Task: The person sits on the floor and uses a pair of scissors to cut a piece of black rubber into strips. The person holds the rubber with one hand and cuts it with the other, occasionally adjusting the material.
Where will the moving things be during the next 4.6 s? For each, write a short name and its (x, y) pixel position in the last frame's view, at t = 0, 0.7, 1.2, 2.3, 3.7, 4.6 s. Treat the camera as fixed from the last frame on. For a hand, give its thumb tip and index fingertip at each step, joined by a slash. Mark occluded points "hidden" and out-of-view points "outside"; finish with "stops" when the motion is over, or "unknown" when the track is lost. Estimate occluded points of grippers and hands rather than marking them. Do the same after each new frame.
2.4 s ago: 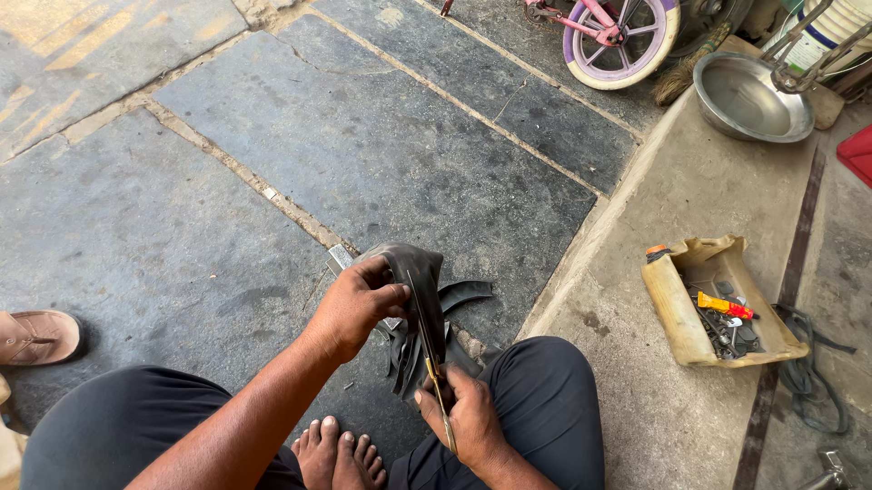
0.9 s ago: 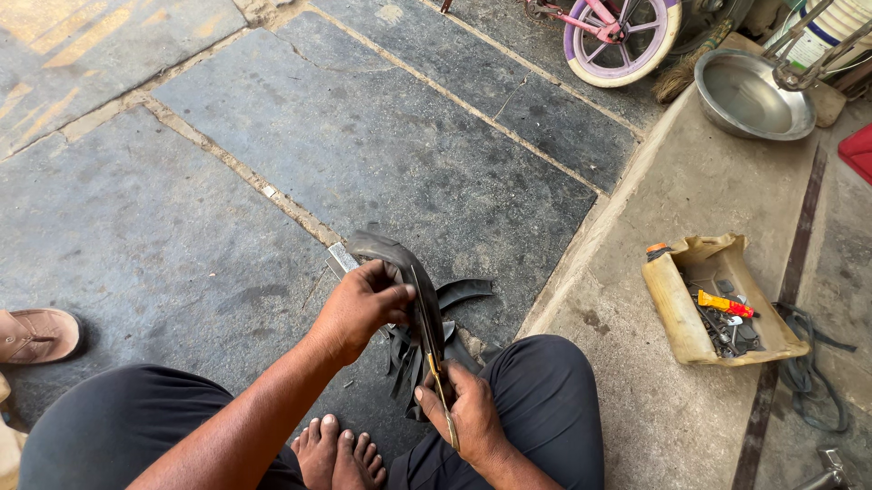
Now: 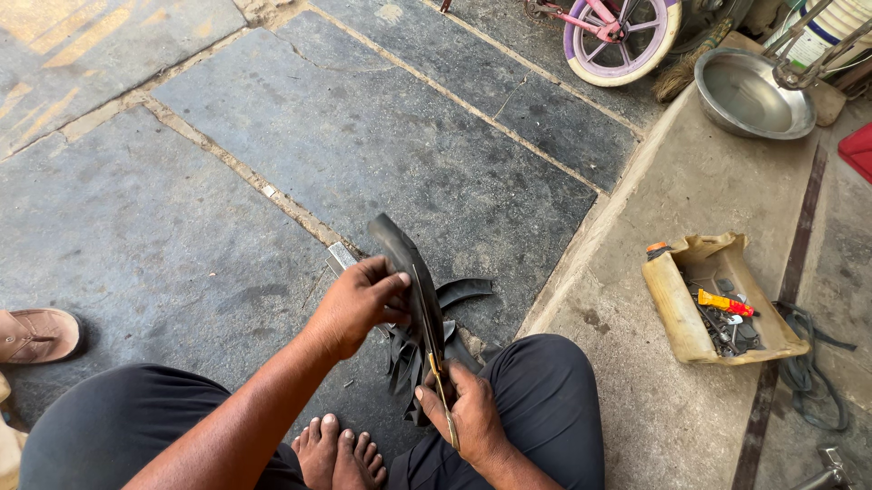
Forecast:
large brass-handled scissors: (433, 363) (434, 362) (433, 361) (429, 360) (431, 361) (546, 318)
wide black rubber tube piece: (411, 275) (414, 276) (414, 285) (416, 301) (412, 330) (427, 363)
right hand: (416, 389)/(428, 388) (419, 389)/(429, 386) (416, 388)/(429, 384) (415, 387)/(429, 382) (418, 387)/(428, 386) (521, 340)/(541, 335)

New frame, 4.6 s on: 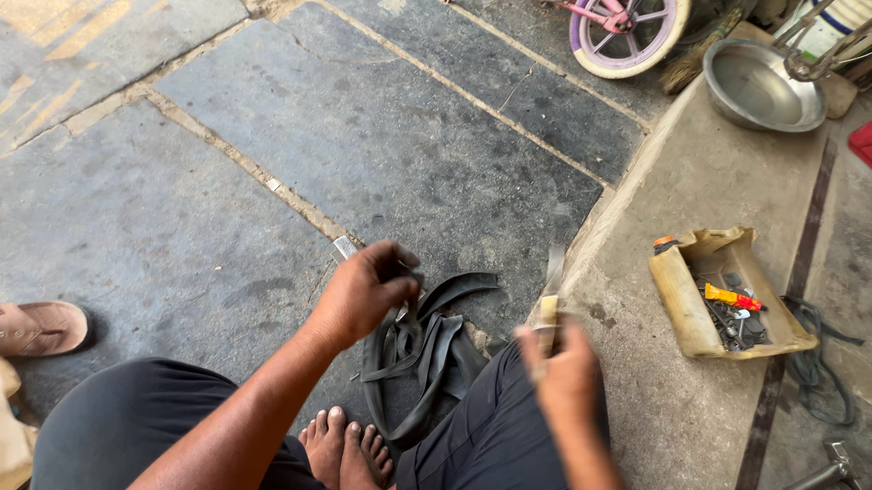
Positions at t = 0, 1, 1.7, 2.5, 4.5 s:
large brass-handled scissors: (548, 310) (628, 418) stops
wide black rubber tube piece: (429, 357) (402, 364) (401, 332) (428, 296) (418, 331)
left hand: (411, 282)/(413, 268) (395, 257)/(413, 242) (392, 249)/(397, 255) (474, 339)/(473, 320) (396, 303)/(395, 303)
right hand: (522, 333)/(543, 328) (378, 337)/(382, 312) (496, 238)/(467, 243) (557, 216)/(521, 227) unknown

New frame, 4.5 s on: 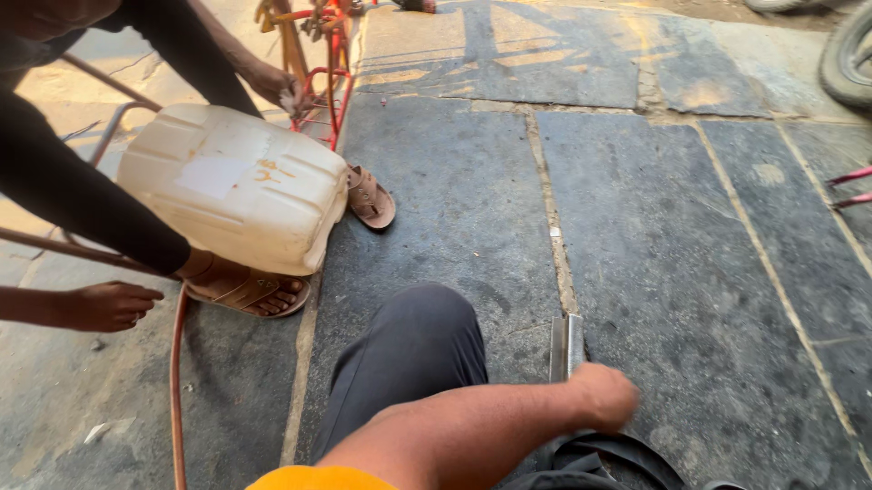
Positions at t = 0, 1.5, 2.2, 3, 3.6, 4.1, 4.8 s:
wide black rubber tube piece: (613, 456) (580, 476) outside (642, 478) (712, 425) (682, 434) (643, 441)
left hand: (618, 416)/(612, 412) (551, 446)/(548, 441) (580, 466)/(577, 457) (645, 463)/(622, 453) (698, 402)/(712, 398) (665, 418)/(688, 400) (654, 400)/(660, 388)

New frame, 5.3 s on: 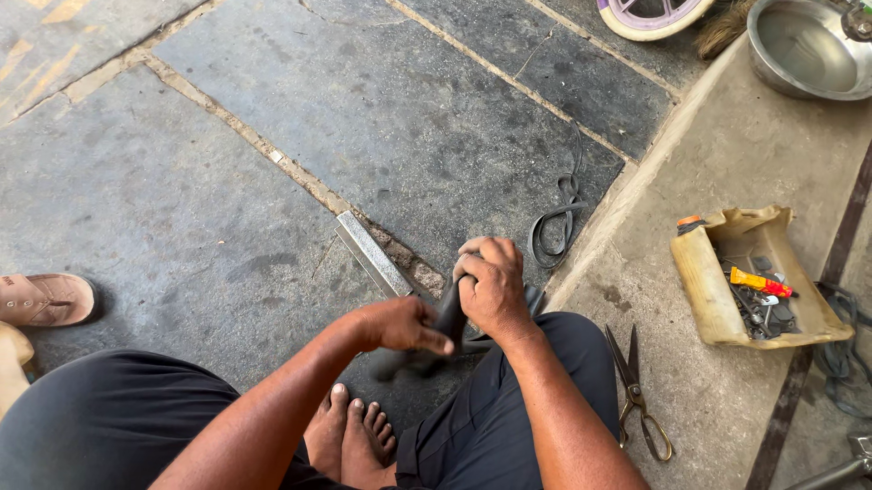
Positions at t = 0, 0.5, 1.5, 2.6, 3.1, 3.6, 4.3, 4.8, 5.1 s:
large brass-handled scissors: (635, 393) (635, 393) (635, 393) (635, 393) (628, 395) (630, 408) (474, 357) (432, 328) (431, 327)
wide black rubber tube piece: (447, 316) (441, 271) (449, 269) (440, 261) (444, 262) (416, 234) (395, 223) (410, 235) (411, 239)
left hand: (452, 349)/(435, 344) (434, 258)/(440, 265) (435, 274)/(439, 248) (421, 266)/(433, 239) (425, 268)/(445, 238) (404, 238)/(405, 211) (383, 211)/(386, 195) (399, 243)/(409, 215) (404, 249)/(410, 217)
right hand: (468, 272)/(462, 277) (490, 232)/(474, 229) (453, 259)/(451, 236) (628, 334)/(642, 322) (612, 438)/(635, 420) (617, 434)/(641, 416) (456, 406)/(459, 375) (402, 371)/(421, 346) (402, 363)/(423, 346)

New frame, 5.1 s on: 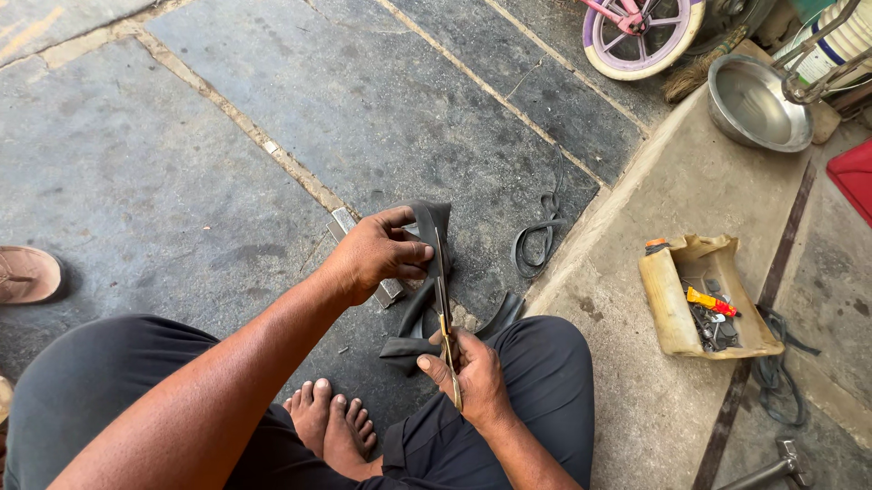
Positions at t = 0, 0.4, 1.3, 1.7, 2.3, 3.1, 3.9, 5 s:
wide black rubber tube piece: (433, 242) (435, 244) (433, 243) (434, 246) (439, 249) (448, 255) stops
left hand: (427, 251)/(432, 222) (428, 254)/(434, 225) (428, 254)/(432, 220) (428, 249)/(425, 219) (430, 266)/(423, 224) (437, 278)/(439, 240) stops
right hand: (417, 359)/(434, 346) (417, 361)/(430, 347) (420, 357)/(433, 355) (431, 347)/(442, 332) (426, 355)/(438, 353) stops

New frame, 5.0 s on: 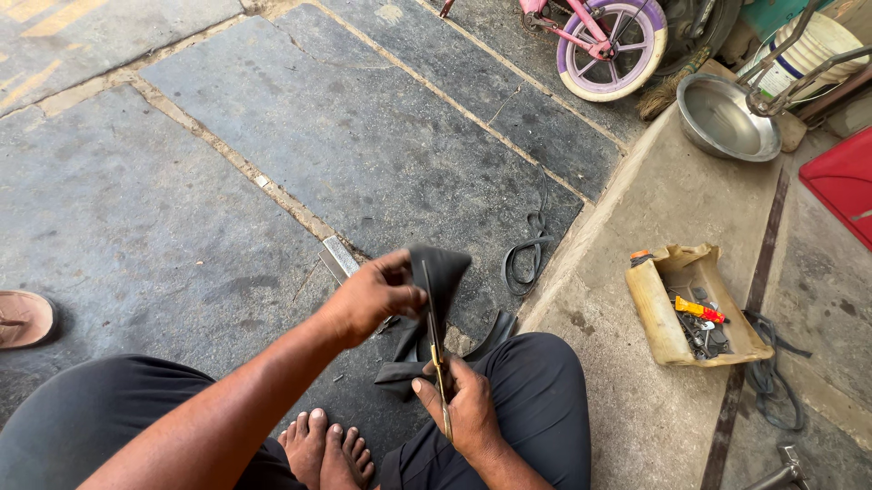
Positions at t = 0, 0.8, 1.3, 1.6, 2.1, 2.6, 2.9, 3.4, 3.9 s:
wide black rubber tube piece: (437, 279) (443, 274) (430, 269) (444, 279) (433, 272) (433, 269) (438, 271) (423, 252) (430, 273)
left hand: (420, 293)/(428, 260) (428, 300)/(436, 264) (418, 279)/(427, 254) (428, 302)/(432, 264) (418, 284)/(427, 251) (420, 289)/(429, 261) (421, 299)/(428, 255) (417, 276)/(424, 238) (423, 302)/(426, 275)

